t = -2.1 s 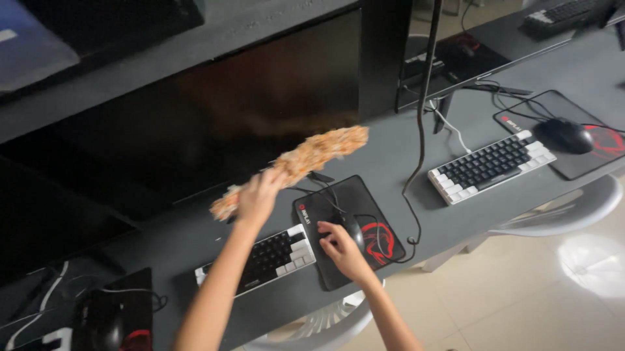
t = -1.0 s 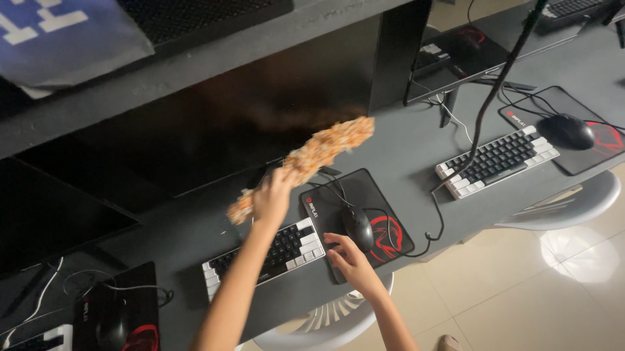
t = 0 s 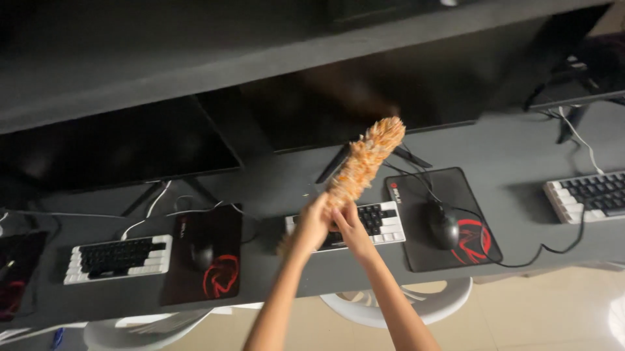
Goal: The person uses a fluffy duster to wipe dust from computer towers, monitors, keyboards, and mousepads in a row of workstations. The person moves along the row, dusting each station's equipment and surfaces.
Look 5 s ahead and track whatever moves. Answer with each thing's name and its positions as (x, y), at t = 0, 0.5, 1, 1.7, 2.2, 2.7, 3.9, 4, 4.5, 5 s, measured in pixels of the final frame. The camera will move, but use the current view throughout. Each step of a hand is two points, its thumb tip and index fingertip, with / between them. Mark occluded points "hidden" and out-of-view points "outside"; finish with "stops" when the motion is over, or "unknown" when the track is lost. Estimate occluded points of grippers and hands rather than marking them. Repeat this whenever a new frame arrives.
orange and white fluffy duster: (347, 185) (374, 177) (341, 164) (351, 153) (359, 145) (367, 127) (425, 130) (458, 97) (394, 130) (354, 146)
left hand: (327, 210)/(327, 192) (339, 246)/(342, 232) (330, 229)/(334, 221) (324, 222)/(328, 215) (324, 213)/(327, 205) (330, 204)/(333, 196) (421, 177)/(424, 171) (423, 177)/(427, 171) (388, 190)/(391, 186) (331, 199)/(335, 194)
right hand: (333, 214)/(333, 203) (402, 199)/(394, 183) (370, 171)/(355, 159) (379, 166)/(364, 153) (376, 150)/(364, 145) (400, 140)/(393, 129) (455, 147)/(455, 139) (467, 137)/(469, 128) (423, 139)/(414, 129) (374, 152)/(363, 145)

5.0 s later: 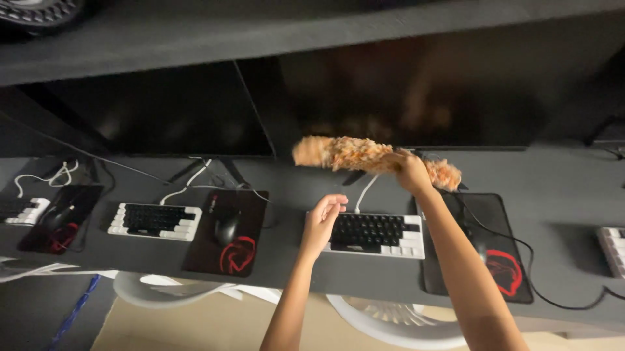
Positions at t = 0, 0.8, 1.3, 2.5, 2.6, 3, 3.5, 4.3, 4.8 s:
orange and white fluffy duster: (375, 157) (370, 157) (382, 161) (515, 170) (512, 172) (419, 209) (387, 258) outside outside
left hand: (340, 204)/(345, 200) (325, 205)/(331, 202) (337, 205)/(343, 202) (460, 203)/(463, 199) (463, 206)/(465, 201) (439, 218)/(418, 206) (424, 277)/(411, 263) outside outside
right hand: (394, 166)/(384, 156) (390, 168)/(386, 153) (397, 170)/(395, 159) (539, 185)/(542, 169) (535, 187)/(536, 175) (463, 224)/(456, 210) (445, 292)/(445, 272) outside outside

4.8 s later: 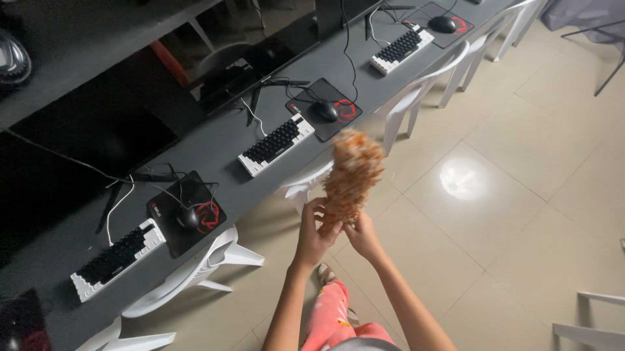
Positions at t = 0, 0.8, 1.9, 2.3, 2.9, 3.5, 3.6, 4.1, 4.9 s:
orange and white fluffy duster: (350, 182) (251, 171) (225, 108) (231, 93) (252, 122) (241, 81) (263, 52) (274, 52) (270, 107)
left hand: (341, 223)/(323, 201) (284, 210)/(276, 204) (246, 149)/(244, 145) (243, 150)/(241, 147) (243, 145)/(242, 142) (245, 145)/(244, 143) (247, 145)/(246, 142) (259, 128)/(252, 120) (250, 135)/(257, 118)
right hand: (343, 220)/(341, 207) (269, 213)/(268, 182) (252, 101)/(243, 97) (262, 102)/(254, 96) (273, 112)/(263, 106) (270, 98)/(264, 91) (268, 92)/(265, 86) (268, 92)/(270, 78) (271, 120)/(264, 123)

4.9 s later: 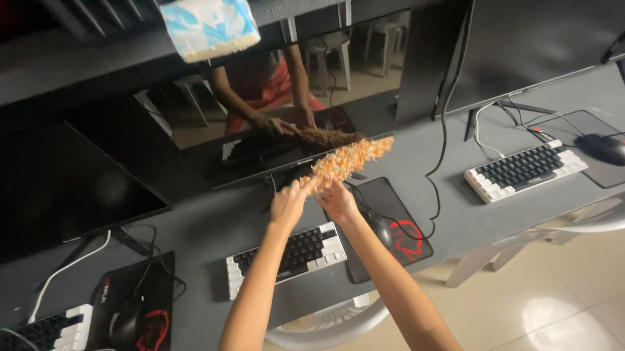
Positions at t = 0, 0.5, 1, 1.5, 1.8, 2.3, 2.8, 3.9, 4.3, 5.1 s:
orange and white fluffy duster: (338, 164) (339, 159) (271, 185) (286, 181) (243, 209) (264, 199) (223, 226) (333, 173) (339, 215) outside
left hand: (299, 194)/(316, 177) (290, 189)/(308, 172) (225, 227)/(240, 205) (238, 226)/(251, 206) (212, 264)/(218, 242) (232, 259)/(238, 234) (205, 294)/(203, 263) (300, 211)/(309, 193) (315, 277)/(313, 262) outside
right hand: (334, 177)/(324, 178) (336, 186)/(329, 184) (316, 189)/(309, 185) (291, 194)/(283, 192) (250, 215)/(241, 214) (271, 210)/(262, 209) (237, 229)/(227, 232) (344, 182)/(334, 179) (334, 251)/(344, 232) outside

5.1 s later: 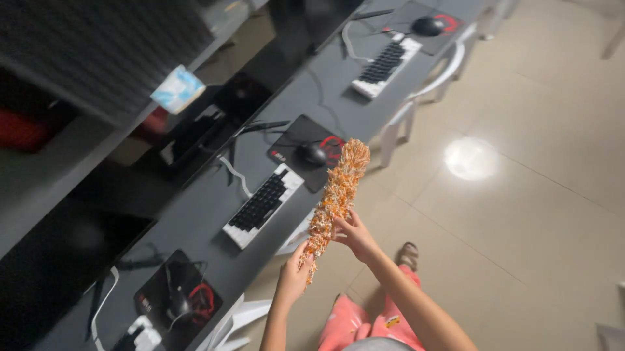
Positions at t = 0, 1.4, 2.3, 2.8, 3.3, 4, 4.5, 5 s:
orange and white fluffy duster: (334, 203) (614, 327) (608, 223) (542, 159) (495, 151) (330, 156) (318, 126) (298, 86)
left hand: (312, 256)/(309, 240) outside/(526, 338) (544, 267)/(543, 246) (539, 230)/(527, 206) (531, 215)/(502, 208) (386, 177)/(374, 172) (322, 145)/(309, 146) (322, 144)/(316, 144)
right hand: (336, 218)/(340, 208) outside/(587, 337) (564, 255)/(583, 236) (516, 205)/(517, 187) (512, 210)/(493, 191) (383, 161)/(370, 146) (333, 118)/(324, 116) (330, 93)/(323, 86)

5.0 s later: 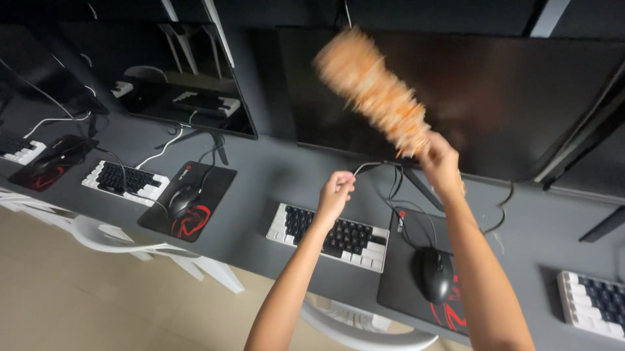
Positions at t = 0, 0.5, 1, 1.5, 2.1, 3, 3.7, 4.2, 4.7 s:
orange and white fluffy duster: (393, 112) (416, 156) (514, 130) (487, 149) (381, 179) (308, 180) (345, 174) (357, 161) (387, 177)
left hand: (353, 180)/(353, 175) (372, 182)/(374, 178) (420, 185)/(420, 177) (380, 178)/(410, 160) (319, 184)/(347, 174) (252, 223)/(265, 203) (332, 199)/(326, 184) (335, 192)/(338, 187) (330, 196)/(333, 193)
right hand: (417, 152)/(416, 138) (451, 174)/(452, 161) (452, 172)/(478, 154) (419, 165)/(425, 151) (393, 190)/(383, 189) (296, 184)/(300, 184) (350, 190)/(350, 167) (358, 165)/(353, 156) (385, 183)/(378, 169)

